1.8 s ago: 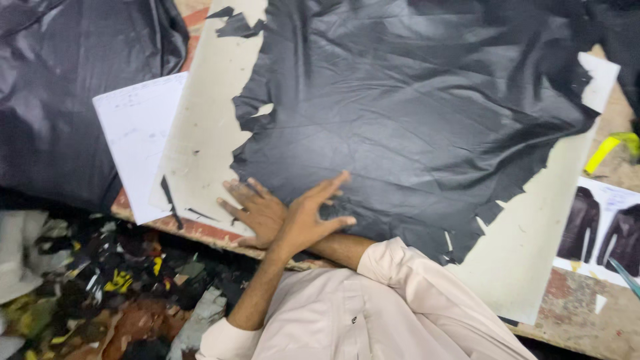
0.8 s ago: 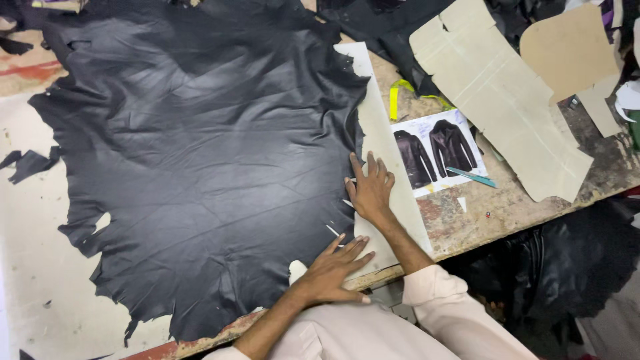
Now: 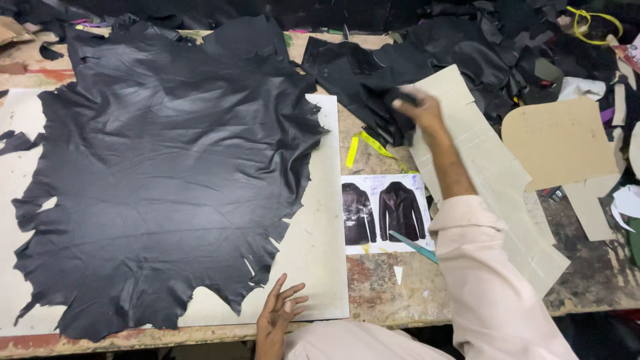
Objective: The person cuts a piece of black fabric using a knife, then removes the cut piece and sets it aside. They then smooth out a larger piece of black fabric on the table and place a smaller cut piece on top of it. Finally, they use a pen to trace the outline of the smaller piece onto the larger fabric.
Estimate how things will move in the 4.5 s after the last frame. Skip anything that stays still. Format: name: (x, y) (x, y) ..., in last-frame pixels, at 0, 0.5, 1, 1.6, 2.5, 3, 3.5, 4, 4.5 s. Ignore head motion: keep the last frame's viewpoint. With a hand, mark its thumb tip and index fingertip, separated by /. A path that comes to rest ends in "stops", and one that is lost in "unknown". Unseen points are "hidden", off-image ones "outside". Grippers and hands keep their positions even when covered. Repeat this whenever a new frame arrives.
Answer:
black leather panel with orange marks: (350, 80) (350, 80) (412, 135) (354, 206) (212, 129) (202, 191) (207, 198) (227, 198) (210, 202)
crumpled black leather scrap: (400, 85) (473, 54) (514, 66) (514, 66) hidden hidden hidden hidden hidden
left hand: (292, 304)/(284, 278) (338, 296)/(340, 274) (341, 245)/(330, 212) (317, 263)/(314, 249) (2, 244)/outside (40, 259)/(62, 238) (152, 242)/(147, 223) (187, 227)/(159, 195) (163, 224)/(124, 207)
right hand: (391, 101)/(398, 83) (526, 47)/(537, 18) (391, 186)/(362, 170) (386, 231)/(398, 214) (271, 110)/(262, 96) (243, 236)/(235, 231) (259, 256)/(254, 242) (274, 231)/(271, 216) (247, 235)/(255, 205)

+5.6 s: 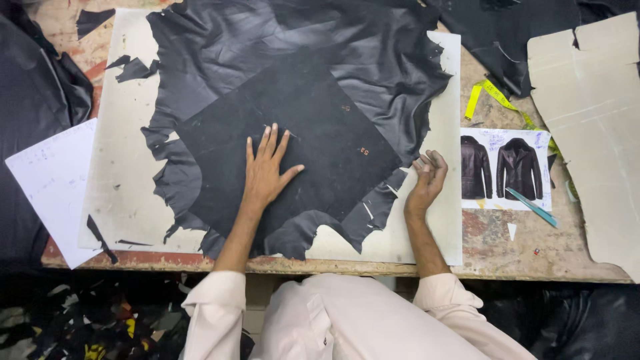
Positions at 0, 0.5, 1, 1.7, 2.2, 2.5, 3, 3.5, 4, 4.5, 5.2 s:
black leather panel with orange marks: (285, 145) (260, 144) (260, 144) (262, 143) (300, 118) (300, 118) (267, 131) (266, 131) (265, 129) (292, 125) (276, 133)
left hand: (302, 168)/(284, 132) (273, 140)/(233, 128) (270, 139)/(230, 129) (295, 169)/(280, 130) (363, 101)/(333, 76) (276, 147)/(249, 113) (366, 197)/(322, 177) (357, 262)/(356, 236) (303, 260)/(302, 250) (298, 264)/(298, 256) (329, 266)/(329, 259)
right hand: (426, 166)/(433, 153) (416, 165)/(424, 150) (402, 163)/(407, 148) (389, 174)/(391, 161) (359, 166)/(360, 145) (312, 156)/(331, 123) (282, 129)/(264, 99) (272, 185)/(255, 152) (298, 195)/(268, 172) (339, 169)/(313, 157) (299, 170)/(280, 139)

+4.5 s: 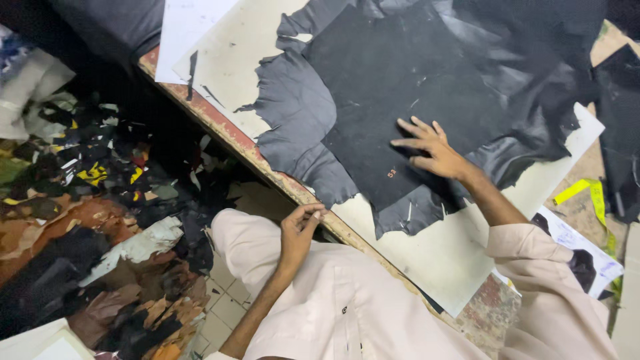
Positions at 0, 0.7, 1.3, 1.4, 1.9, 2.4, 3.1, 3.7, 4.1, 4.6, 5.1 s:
black leather panel with orange marks: (400, 100) (381, 97) (370, 115) (370, 114) (373, 117) (377, 109) (378, 111) (376, 109) (390, 104) (404, 126) (423, 61)
left hand: (320, 213)/(323, 207) (342, 234)/(346, 228) (282, 276)/(293, 260) (268, 290)/(290, 265) (361, 297)/(385, 274) (382, 297)/(406, 282) (380, 299)/(394, 287) (368, 290)/(379, 275) (407, 334)/(423, 321) (386, 332)/(405, 307) (348, 247)/(352, 204)
right hand: (408, 165)/(394, 139) (376, 142)/(380, 105) (377, 166)/(375, 130) (377, 165)/(375, 129) (377, 166)/(376, 129) (375, 167)/(374, 132) (375, 167)/(374, 132) (377, 165)/(376, 130) (378, 156)/(393, 121) (378, 179)/(374, 150) (371, 66)/(393, 40)

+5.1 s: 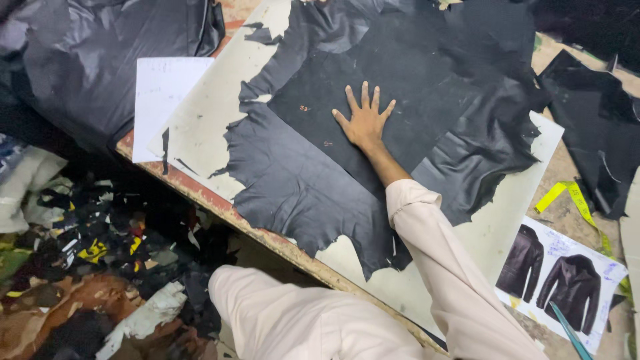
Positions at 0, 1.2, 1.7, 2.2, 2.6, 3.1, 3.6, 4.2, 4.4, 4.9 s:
black leather panel with orange marks: (380, 100) (365, 45) (414, 45) (407, 79) stops
left hand: (317, 309)/(313, 265) (291, 213)/(276, 189) stops
right hand: (333, 112)/(349, 86) (321, 78)/(338, 50) (328, 82)/(342, 50) (479, 172)/(509, 148) (486, 171)/(517, 150) stops

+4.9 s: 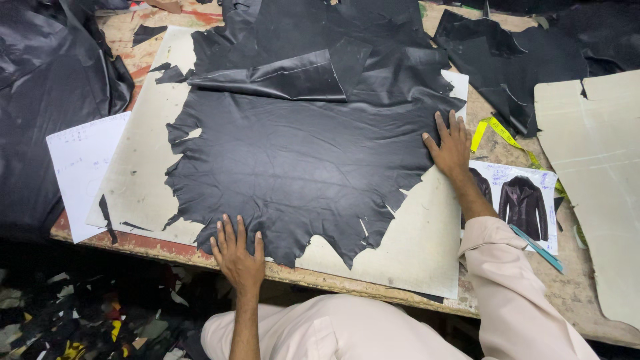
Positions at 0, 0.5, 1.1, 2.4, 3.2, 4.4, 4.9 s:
black leather panel with orange marks: (295, 58) (295, 58) (304, 32) hidden hidden hidden hidden
black leather panel with chalk smudges: (492, 65) (492, 65) (492, 65) (489, 63) (452, 61) (297, 172) (298, 165)
left hand: (258, 233)/(239, 216) (259, 232)/(239, 216) (257, 235)/(237, 217) (298, 236)/(298, 221) (310, 253)/(295, 236) (272, 189)/(237, 169) (277, 182)/(236, 169)
right hand: (420, 133)/(436, 107) (424, 132)/(436, 109) (312, 104)/(319, 68) (482, 83)/(500, 73) (447, 77)/(435, 68) (369, 167)/(363, 138) (390, 151)/(382, 140)

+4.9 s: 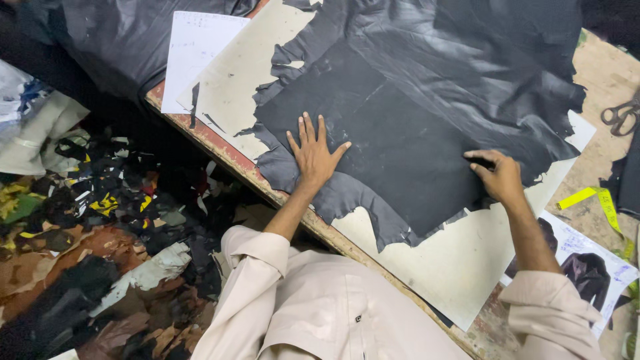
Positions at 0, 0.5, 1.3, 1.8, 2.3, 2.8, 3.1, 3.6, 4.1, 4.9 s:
black leather panel with chalk smudges: (370, 140) (375, 137) (374, 127) stops
left hand: (348, 145)/(318, 115) (300, 140)/(285, 119) (302, 147)/(281, 123) (301, 147)/(280, 123) (299, 147)/(279, 123) (291, 142)/(277, 127) (286, 143)/(275, 129) (280, 142)/(272, 130) stops
right hand: (471, 168)/(469, 154) (467, 170)/(472, 152) (464, 185)/(465, 167) (462, 180)/(465, 168) (460, 180)/(459, 169) (465, 192)/(473, 180) stops

